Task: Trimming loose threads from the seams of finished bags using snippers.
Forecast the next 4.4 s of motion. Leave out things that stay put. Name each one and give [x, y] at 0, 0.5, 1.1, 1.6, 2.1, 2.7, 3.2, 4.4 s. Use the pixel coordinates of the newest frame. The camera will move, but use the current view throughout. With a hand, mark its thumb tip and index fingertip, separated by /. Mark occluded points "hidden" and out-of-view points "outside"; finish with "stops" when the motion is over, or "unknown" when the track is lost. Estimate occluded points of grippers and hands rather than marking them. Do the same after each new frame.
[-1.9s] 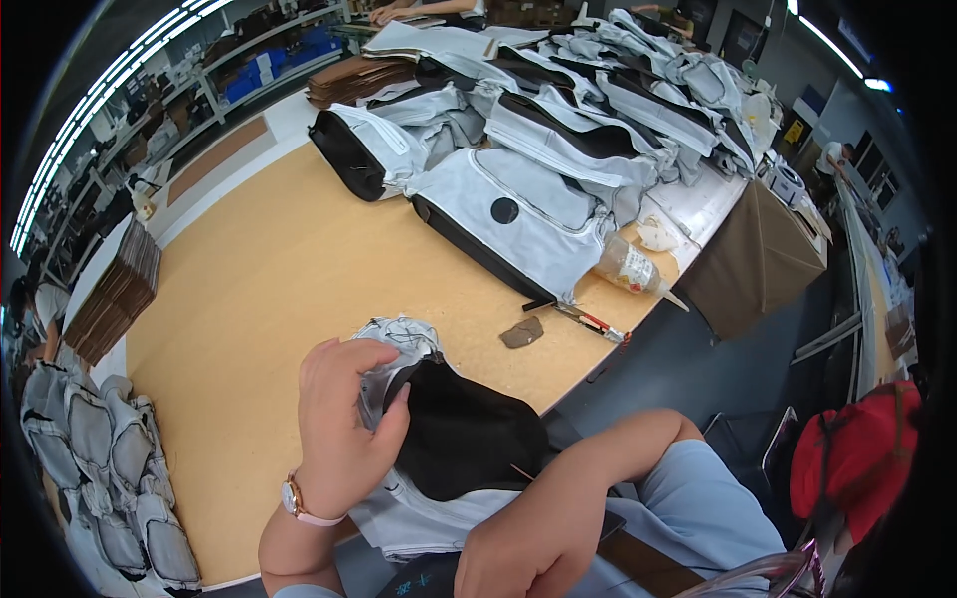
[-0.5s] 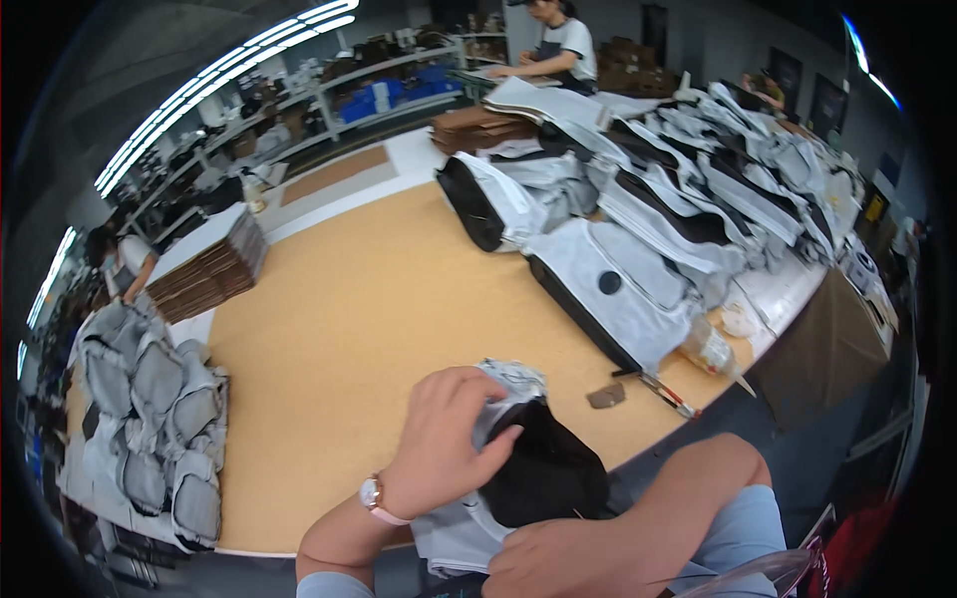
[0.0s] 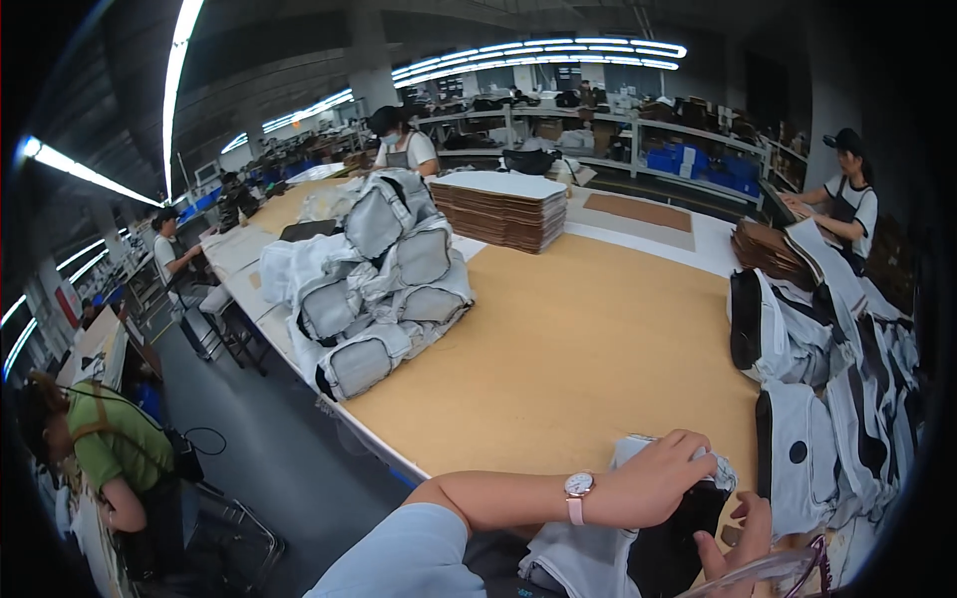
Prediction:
light grey bag with black lining: [643, 531] [636, 518] [642, 513] [659, 501] [662, 507] [656, 504] [653, 501] [649, 488]
left hand: [675, 488]/[706, 469] [665, 443]/[679, 446] [656, 447]/[667, 444] [657, 436]/[663, 434] [668, 456]/[679, 446] [668, 424]/[668, 417] [667, 428]/[671, 421] [675, 419]/[678, 416]
right hand: [699, 539]/[732, 506] [727, 476]/[731, 419] [723, 434]/[719, 401] [706, 445]/[696, 413] [706, 454]/[699, 419] [683, 468]/[687, 445] [690, 467]/[691, 443] [688, 458]/[698, 426]

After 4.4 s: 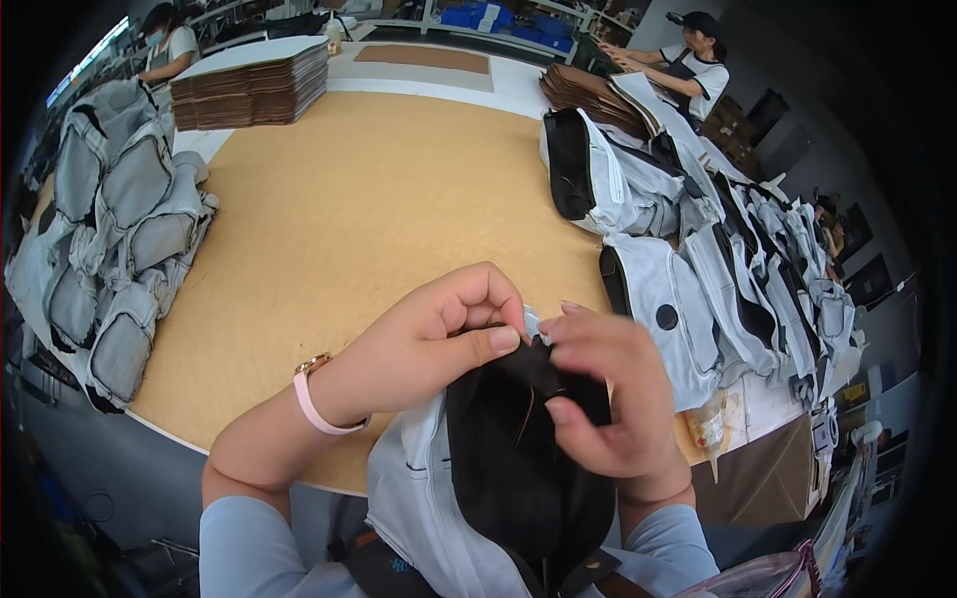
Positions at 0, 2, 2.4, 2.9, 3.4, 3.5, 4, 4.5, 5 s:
light grey bag with black lining: [501, 456] [522, 458] [512, 460] [493, 461] [495, 445] [496, 444] [502, 452] stops
left hand: [514, 341]/[517, 333] [508, 424]/[510, 357] [494, 420]/[490, 373] [499, 441]/[482, 391] [479, 455]/[481, 436] [477, 458]/[476, 437] [479, 441]/[480, 430] [488, 447]/[483, 433] [491, 443]/[485, 419]
right hand: [549, 396]/[556, 351] [555, 357]/[537, 348] [536, 389]/[530, 377] [527, 416]/[523, 392] [535, 456]/[526, 435] [535, 454]/[527, 434] [542, 461]/[528, 427] [551, 446]/[535, 420] [539, 440]/[534, 420]

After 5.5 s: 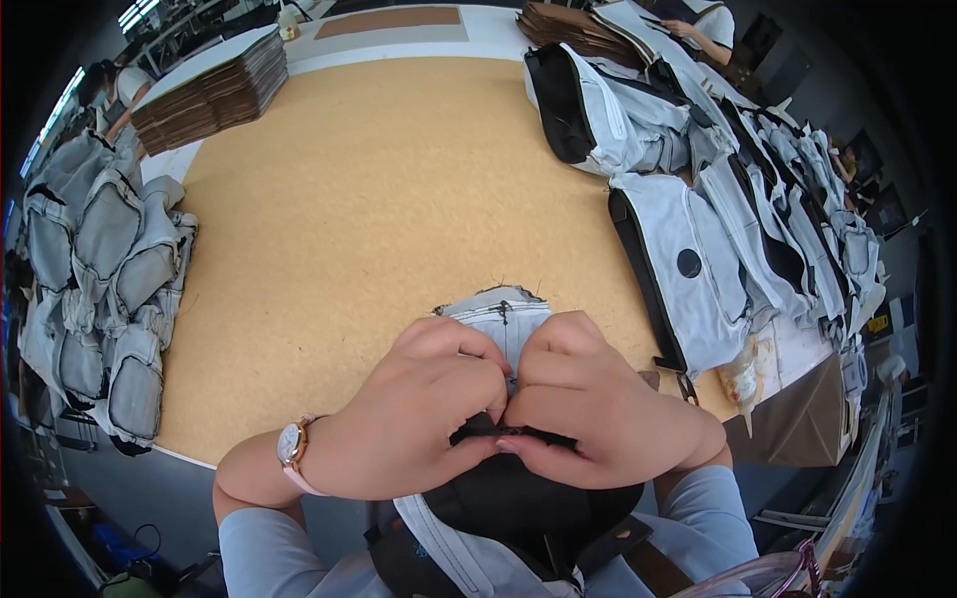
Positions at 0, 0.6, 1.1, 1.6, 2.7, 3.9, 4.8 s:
light grey bag with black lining: [511, 463] [515, 467] [514, 465] [518, 466] [515, 493] stops
left hand: [492, 446]/[484, 423] [484, 423]/[482, 393] [512, 464]/[511, 395] [503, 459]/[500, 390] [511, 429]/[510, 414] [509, 455]/[507, 409] [493, 445]/[493, 410]
right hand: [512, 445]/[524, 432] [530, 434]/[524, 402] [560, 391]/[524, 350] [555, 405]/[531, 379] [541, 415]/[549, 415] [540, 432]/[536, 424] [546, 443]/[534, 429]

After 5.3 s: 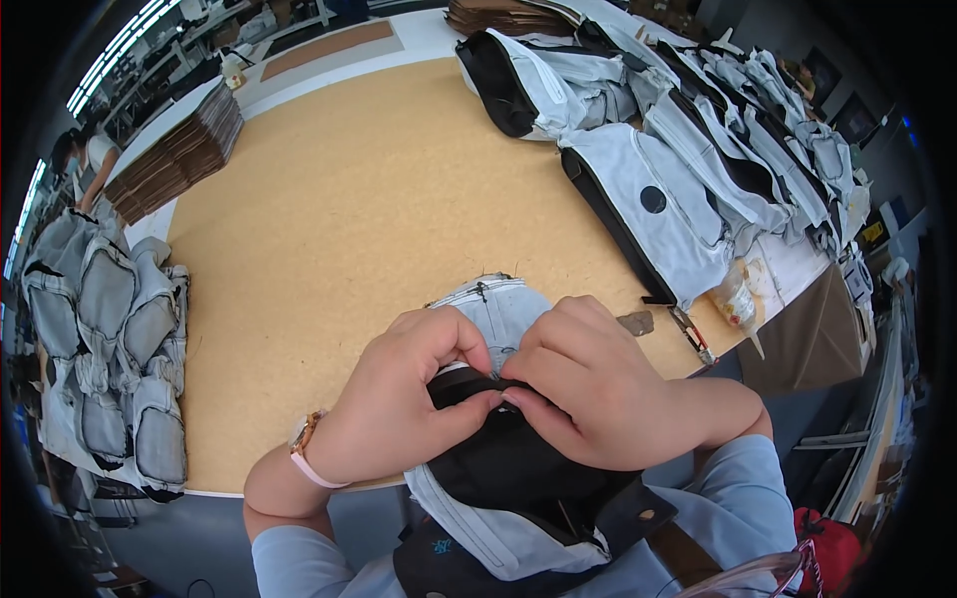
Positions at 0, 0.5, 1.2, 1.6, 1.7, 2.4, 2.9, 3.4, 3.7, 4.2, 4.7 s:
light grey bag with black lining: [511, 443] [512, 442] [520, 439] [522, 443] [520, 444] [516, 448] [515, 452] [518, 454] [511, 448] [453, 437] [409, 448]
left hand: [493, 408]/[478, 371] [472, 393]/[472, 377] [492, 399]/[490, 373] [496, 407]/[495, 383] [493, 409]/[493, 386] [492, 404]/[488, 382] [495, 408]/[493, 387] [493, 401]/[491, 366] [477, 391]/[481, 348] [442, 384]/[420, 285] [436, 354]/[430, 296]
right hand: [525, 397]/[514, 379] [526, 401]/[518, 392] [535, 397]/[529, 371] [533, 397]/[527, 382] [532, 400]/[525, 386] [524, 388]/[520, 375] [522, 401]/[516, 384] [523, 415]/[518, 383] [515, 404]/[518, 382] [504, 306]/[486, 282] [519, 287]/[482, 235]

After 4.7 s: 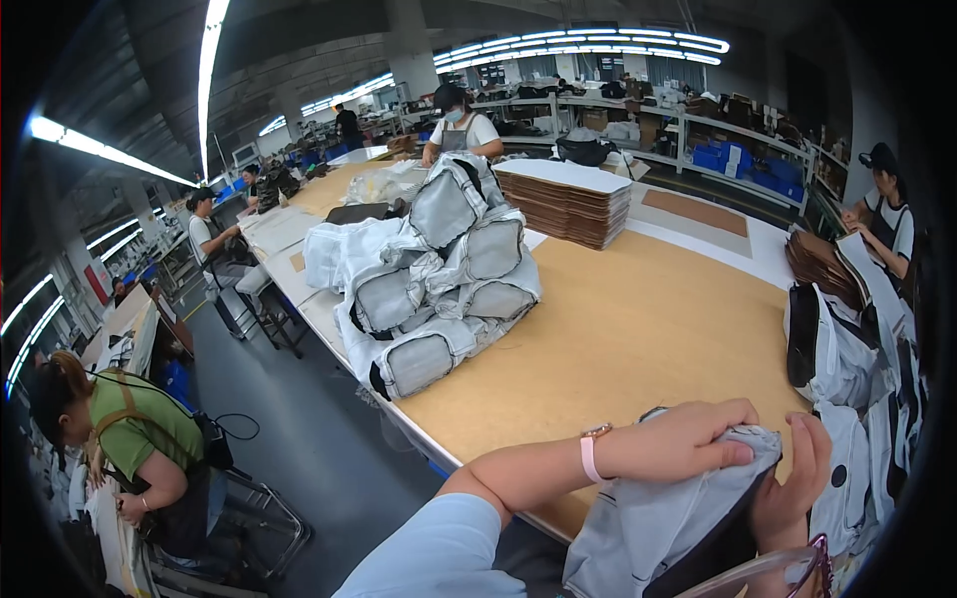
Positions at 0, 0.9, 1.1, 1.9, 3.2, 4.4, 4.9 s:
light grey bag with black lining: [673, 511] [724, 434] [716, 470] [597, 500] [750, 542] stops
metal thread snippers: [794, 574] [794, 574] [794, 574] [794, 574] [794, 574] [787, 574] [818, 561]
left hand: [749, 462]/[749, 442] [659, 412]/[637, 378] [676, 568]/[697, 500] [591, 433]/[587, 420] [733, 474]/[747, 463] [743, 471]/[774, 467] [753, 468]/[785, 455]
right hand: [778, 463]/[794, 424] [859, 418]/[861, 397] [768, 442]/[769, 427] [716, 487]/[721, 461] [796, 475]/[818, 448] [785, 583]/[793, 574] [821, 564]/[826, 543]

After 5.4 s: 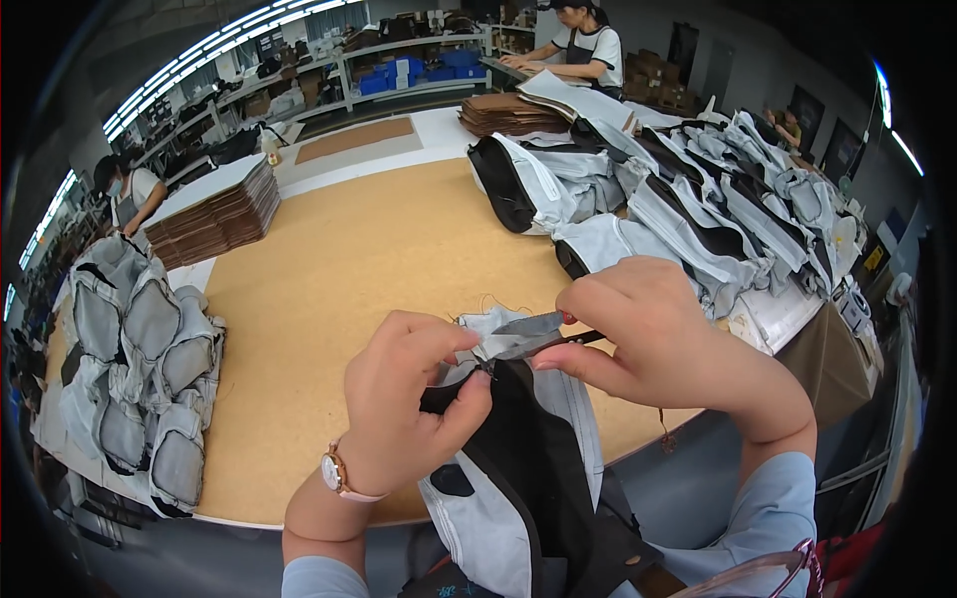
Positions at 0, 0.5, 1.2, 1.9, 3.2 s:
metal thread snippers: [541, 336] [533, 341] [516, 359] [637, 332] [668, 380]
left hand: [476, 372]/[471, 336] [474, 378]/[462, 338] [477, 388]/[449, 350] [489, 375]/[457, 347] [483, 358]/[475, 370]
right hand: [544, 366]/[582, 327] [531, 377]/[574, 339] [519, 391]/[566, 359] [633, 342]/[653, 352] [544, 361]/[535, 309]

